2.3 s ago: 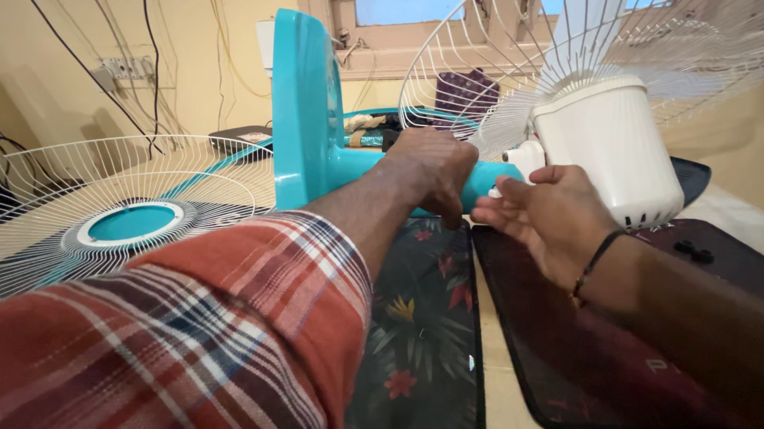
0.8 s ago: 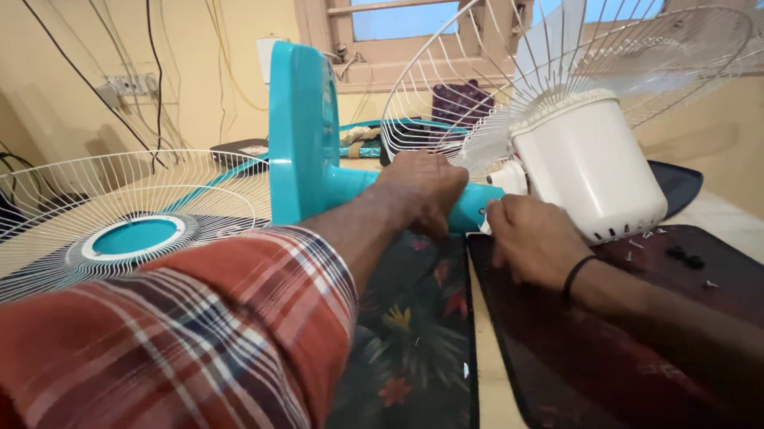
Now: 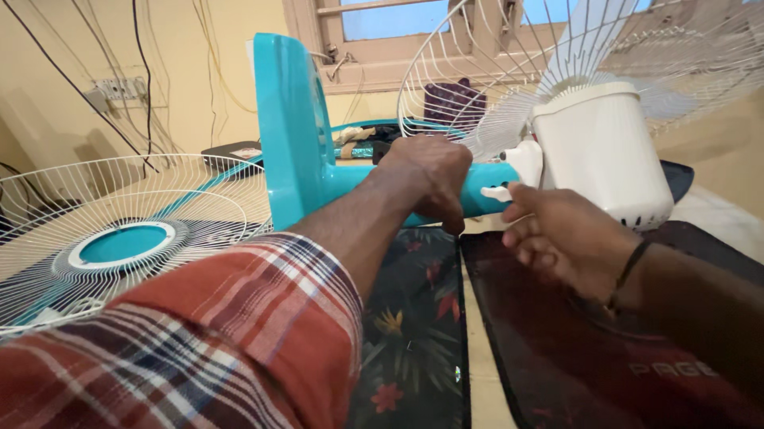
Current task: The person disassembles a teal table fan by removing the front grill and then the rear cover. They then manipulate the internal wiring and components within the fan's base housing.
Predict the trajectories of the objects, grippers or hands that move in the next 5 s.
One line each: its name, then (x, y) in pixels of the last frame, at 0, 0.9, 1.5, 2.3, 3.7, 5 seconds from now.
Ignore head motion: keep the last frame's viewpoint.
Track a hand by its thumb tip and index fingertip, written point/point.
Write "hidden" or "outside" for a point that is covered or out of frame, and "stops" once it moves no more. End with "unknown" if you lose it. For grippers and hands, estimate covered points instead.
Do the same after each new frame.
white plastic wing knob: (498, 193) (494, 182) (503, 197) (499, 203) (514, 185) (502, 190)
right hand: (513, 191)/(509, 223) (497, 199)/(501, 181) (517, 194)/(502, 201) (522, 198)/(518, 164) (505, 177)/(523, 177) (502, 189)/(527, 187)

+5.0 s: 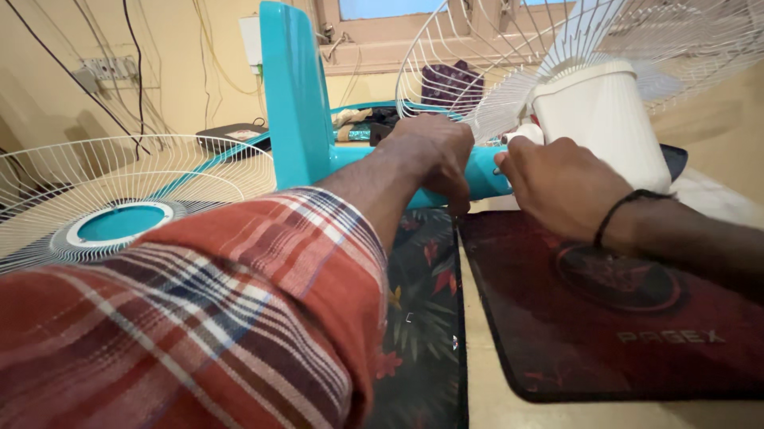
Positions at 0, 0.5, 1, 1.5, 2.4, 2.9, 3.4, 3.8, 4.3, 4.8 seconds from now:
right hand: (499, 166)/(525, 165) (516, 164)/(504, 171) (503, 187)/(512, 165) (497, 184)/(500, 180) (532, 154)/(536, 220) (501, 187)/(524, 178) (517, 153)/(501, 187) (519, 149)/(497, 178) (501, 171)/(517, 163) (513, 158)/(494, 175)

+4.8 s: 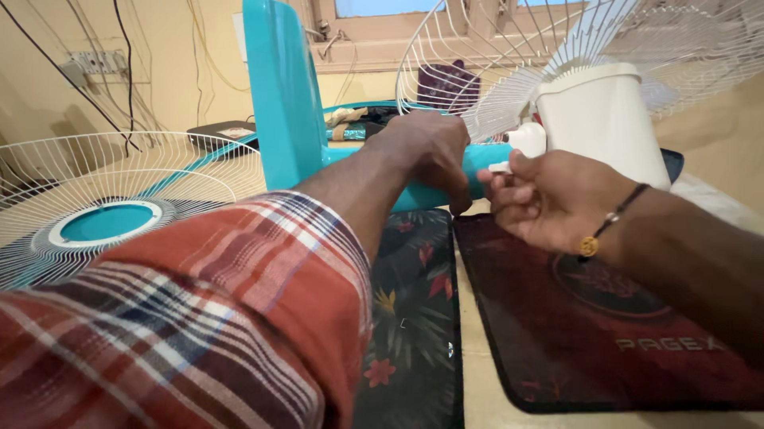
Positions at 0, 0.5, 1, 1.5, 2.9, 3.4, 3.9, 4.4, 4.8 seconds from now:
teal table fan with white motor head: (464, 170) (465, 172) (462, 173) (453, 168) stops
left hand: (454, 214)/(440, 174) (454, 214)/(443, 176) (452, 214)/(441, 176) (498, 187)/(474, 126) (394, 148)/(406, 159) stops
right hand: (513, 160)/(493, 177) (519, 215)/(527, 138) (496, 202)/(484, 111) (497, 196)/(486, 107) (507, 169)/(524, 171) (500, 167)/(510, 207) (503, 175)/(487, 191) (501, 176)/(514, 142) (493, 185)/(502, 158)

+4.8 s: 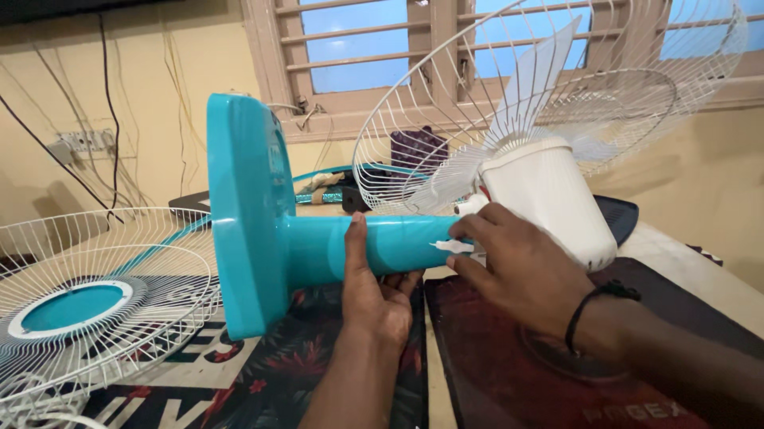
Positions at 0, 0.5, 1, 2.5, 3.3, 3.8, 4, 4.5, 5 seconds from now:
right hand: (451, 262)/(457, 235) (448, 265)/(455, 241) (444, 251)/(471, 260) (447, 261)/(473, 248) (454, 241)/(449, 272) (472, 233)/(467, 268) (463, 236)/(485, 232) (458, 254)/(479, 247) (457, 261)/(448, 251)

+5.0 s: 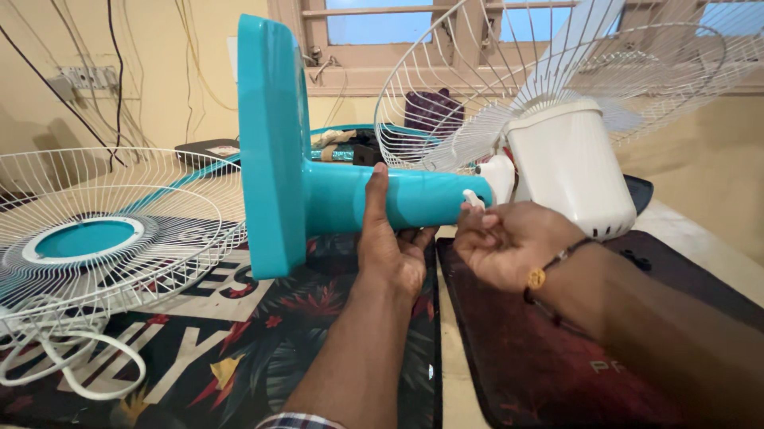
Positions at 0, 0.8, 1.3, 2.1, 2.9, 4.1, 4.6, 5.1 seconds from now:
right hand: (475, 216)/(468, 206) (470, 210)/(483, 177) (473, 190)/(481, 217) (469, 203)/(495, 188) (486, 208)/(473, 211) (467, 199)/(489, 216) (487, 204)/(470, 215) (459, 202)/(485, 198)

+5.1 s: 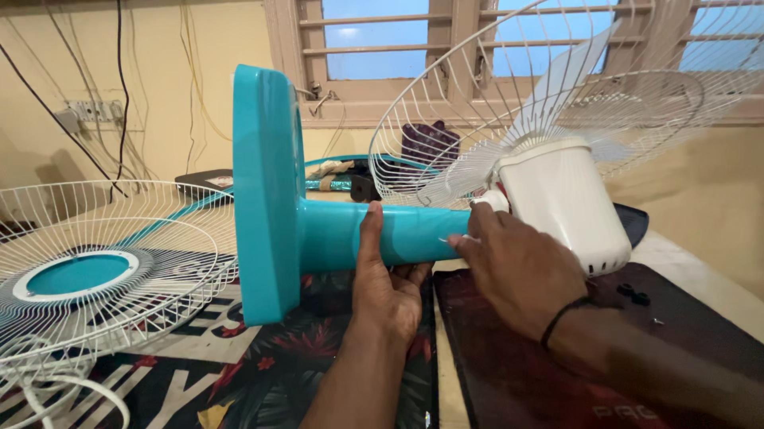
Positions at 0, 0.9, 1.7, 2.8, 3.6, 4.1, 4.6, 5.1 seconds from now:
white plastic wing knob: (462, 241) (467, 242) (468, 239) (462, 242) (463, 241) (464, 244) (460, 238) (456, 223)
right hand: (454, 240)/(480, 235) (482, 242)/(473, 261) (448, 246)/(479, 232) (475, 226)/(458, 248) (461, 261)/(486, 227) (461, 254)/(482, 216) (453, 244)/(484, 232) (455, 226)/(482, 244)

